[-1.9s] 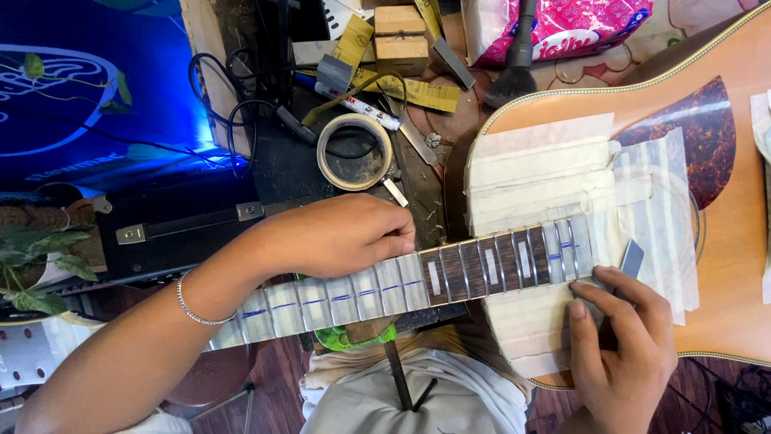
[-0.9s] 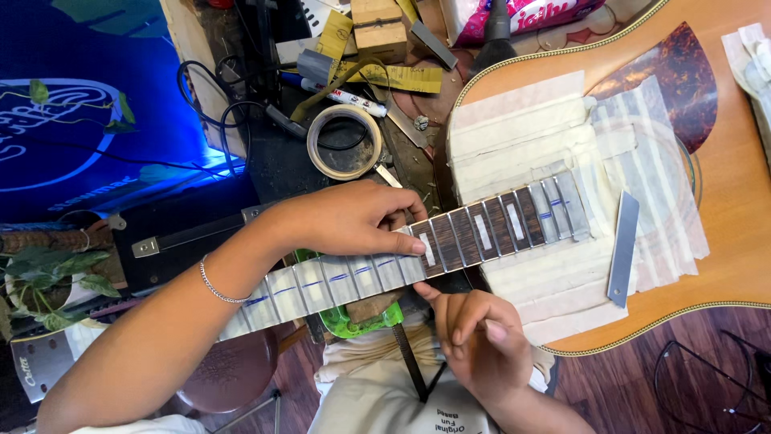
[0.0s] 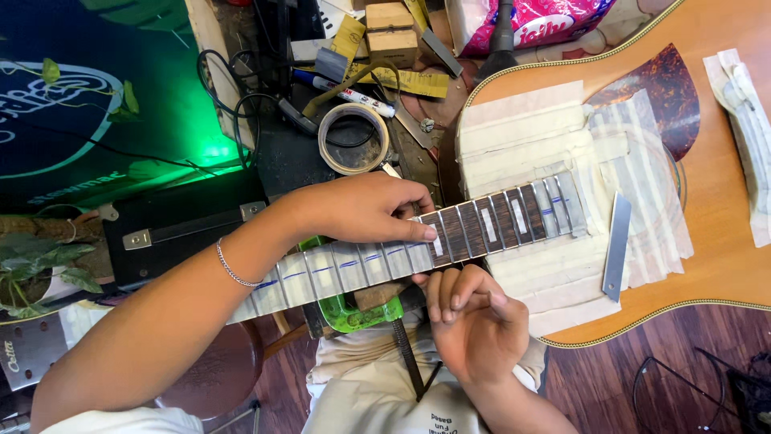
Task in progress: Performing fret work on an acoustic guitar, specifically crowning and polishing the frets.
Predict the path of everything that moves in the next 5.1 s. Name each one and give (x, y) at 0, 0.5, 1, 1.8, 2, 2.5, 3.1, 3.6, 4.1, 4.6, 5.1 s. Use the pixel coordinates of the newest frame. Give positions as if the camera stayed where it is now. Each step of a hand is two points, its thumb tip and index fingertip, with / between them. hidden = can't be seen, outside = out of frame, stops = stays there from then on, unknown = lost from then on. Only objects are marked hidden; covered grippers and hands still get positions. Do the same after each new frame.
left hand: (431, 237)/(427, 224) (432, 238)/(424, 225) (433, 240)/(424, 225) (432, 238)/(423, 226) (434, 239)/(423, 226) (433, 238)/(424, 224) (434, 239)/(424, 225) (435, 238)/(423, 226) (435, 239)/(424, 226) (433, 225)/(427, 212) (424, 282)/(412, 271)
right hand: (494, 292)/(462, 311) (415, 283)/(411, 279) (417, 280)/(420, 288) (420, 281)/(417, 281) (418, 278)/(434, 295) (425, 282)/(418, 284) (429, 286)/(424, 288) (425, 280)/(429, 282) (430, 278)/(422, 285) (435, 295)/(421, 291) (561, 310)/(556, 301)

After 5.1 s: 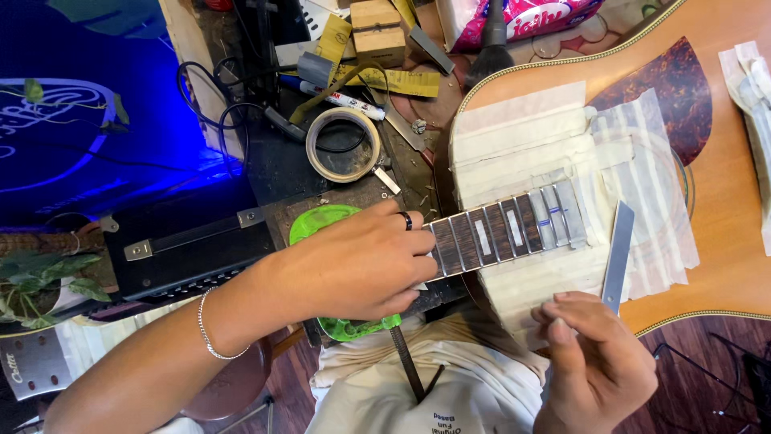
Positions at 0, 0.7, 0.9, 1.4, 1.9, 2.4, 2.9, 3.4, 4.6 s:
short strip of masking tape: (414, 269) (420, 277) (418, 273) (415, 273) (407, 255) (397, 220) (393, 210) (375, 147) (569, 243)
left hand: (415, 292)/(403, 281) (418, 291)/(396, 284) (415, 288)/(397, 283) (419, 274)/(393, 272) (398, 245)/(390, 246) (394, 198)/(372, 203) (388, 183)/(372, 189) (368, 144)/(356, 147) (556, 235)/(589, 221)
right hand: (556, 322)/(552, 310) (606, 311)/(602, 305) (607, 309)/(600, 304) (608, 305)/(600, 301) (607, 304)/(597, 299) (604, 303)/(596, 299) (605, 305)/(594, 297) (609, 306)/(596, 301) (584, 257)/(596, 222)

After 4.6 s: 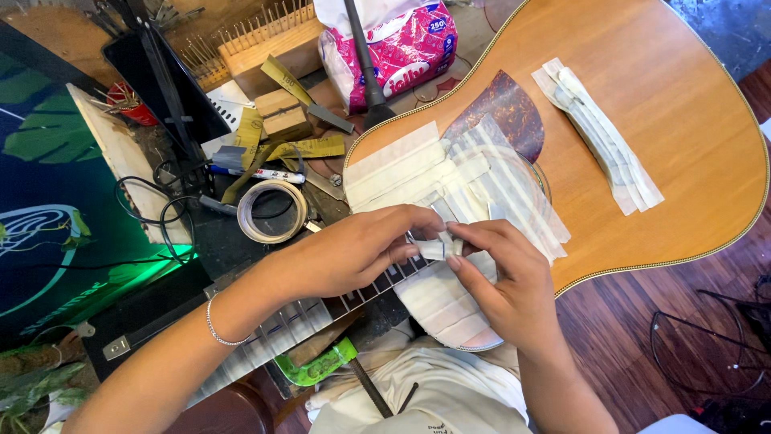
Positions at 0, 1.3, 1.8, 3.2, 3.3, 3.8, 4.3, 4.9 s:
short strip of masking tape: (437, 248) (435, 248) (444, 249) (435, 264) (428, 261) (422, 243) stops
left hand: (417, 246)/(442, 229) (418, 248)/(438, 221) (426, 256)/(430, 254) (426, 251)/(429, 249) (423, 241)/(421, 240) (409, 218)/(416, 208) (410, 218)/(411, 211) (415, 225)/(420, 216)
right hand: (451, 256)/(452, 227) (443, 258)/(439, 233) (453, 258)/(449, 224) (437, 286)/(447, 276) (433, 281)/(440, 278) (437, 266)/(433, 263) (448, 268)/(439, 263) (444, 270)/(433, 257)

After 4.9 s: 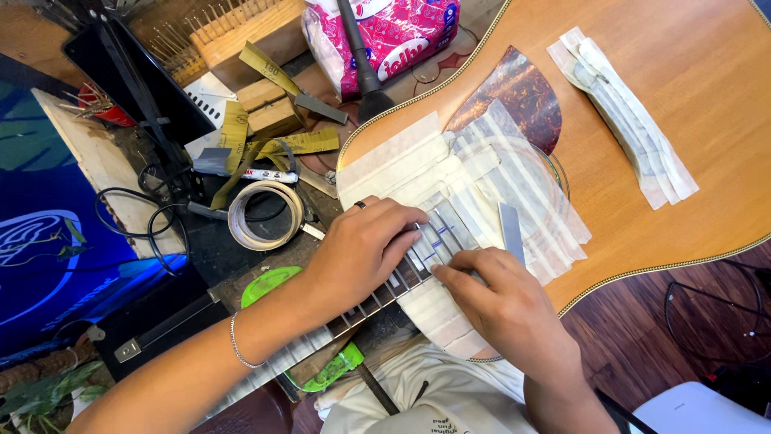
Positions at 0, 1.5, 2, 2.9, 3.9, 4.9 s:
left hand: (417, 234)/(422, 224) (410, 224)/(406, 221) (402, 224)/(405, 221) (404, 223)/(408, 212) (413, 251)/(430, 239) (431, 274)/(440, 271)
right hand: (450, 282)/(438, 270) (458, 289)/(444, 275) (458, 288)/(443, 278) (454, 285)/(449, 273) (452, 288)/(449, 274) (464, 281)/(460, 268)

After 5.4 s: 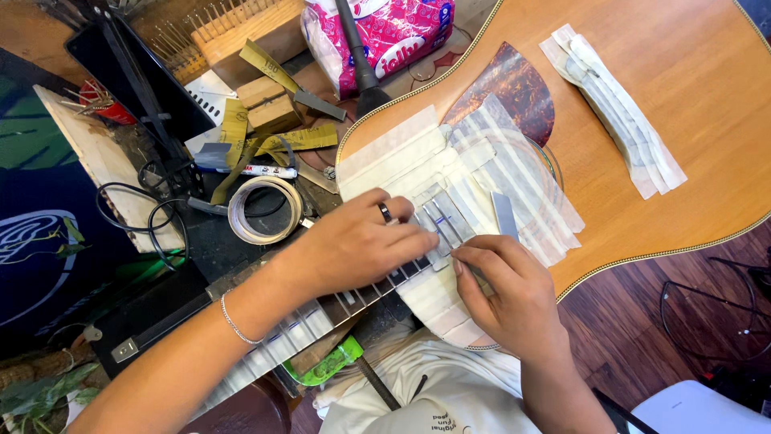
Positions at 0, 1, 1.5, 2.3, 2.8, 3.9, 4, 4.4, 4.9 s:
left hand: (417, 240)/(427, 238) (428, 264)/(445, 261) (428, 259)/(443, 252) (430, 262)/(439, 256) (395, 209)/(404, 197) (392, 209)/(400, 194) (392, 212)/(398, 197) stops
right hand: (458, 262)/(456, 254) (459, 266)/(453, 256) (459, 265)/(454, 256) (460, 263)/(455, 254) (439, 257)/(444, 244) (413, 213)/(442, 217) (417, 221)/(444, 225) (415, 218)/(449, 224) (420, 224)/(452, 230)

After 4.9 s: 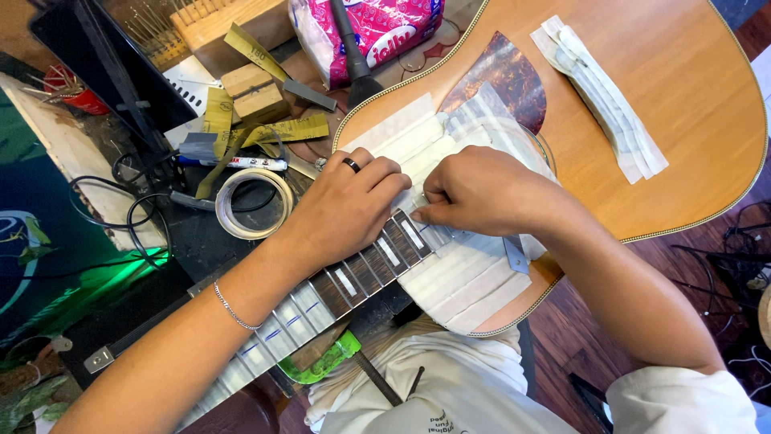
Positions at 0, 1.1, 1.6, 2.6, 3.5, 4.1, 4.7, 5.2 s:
gray metal utility knife blade: (513, 248) (513, 248) (513, 248) (513, 248) (513, 248) (507, 230) (500, 213) (461, 235)
left hand: (392, 200)/(399, 189) (392, 199)/(402, 190) (391, 198)/(403, 190) (393, 199)/(400, 190) (396, 198)/(400, 190) (393, 199)/(401, 189) (393, 199)/(402, 190) (414, 201)/(425, 180)
right hand: (422, 213)/(455, 218) (448, 244)/(486, 254) (449, 246)/(487, 256) (421, 209)/(457, 214) (424, 212)/(460, 217) (477, 239)/(503, 247) (505, 223)/(519, 221) (474, 240)/(473, 233)

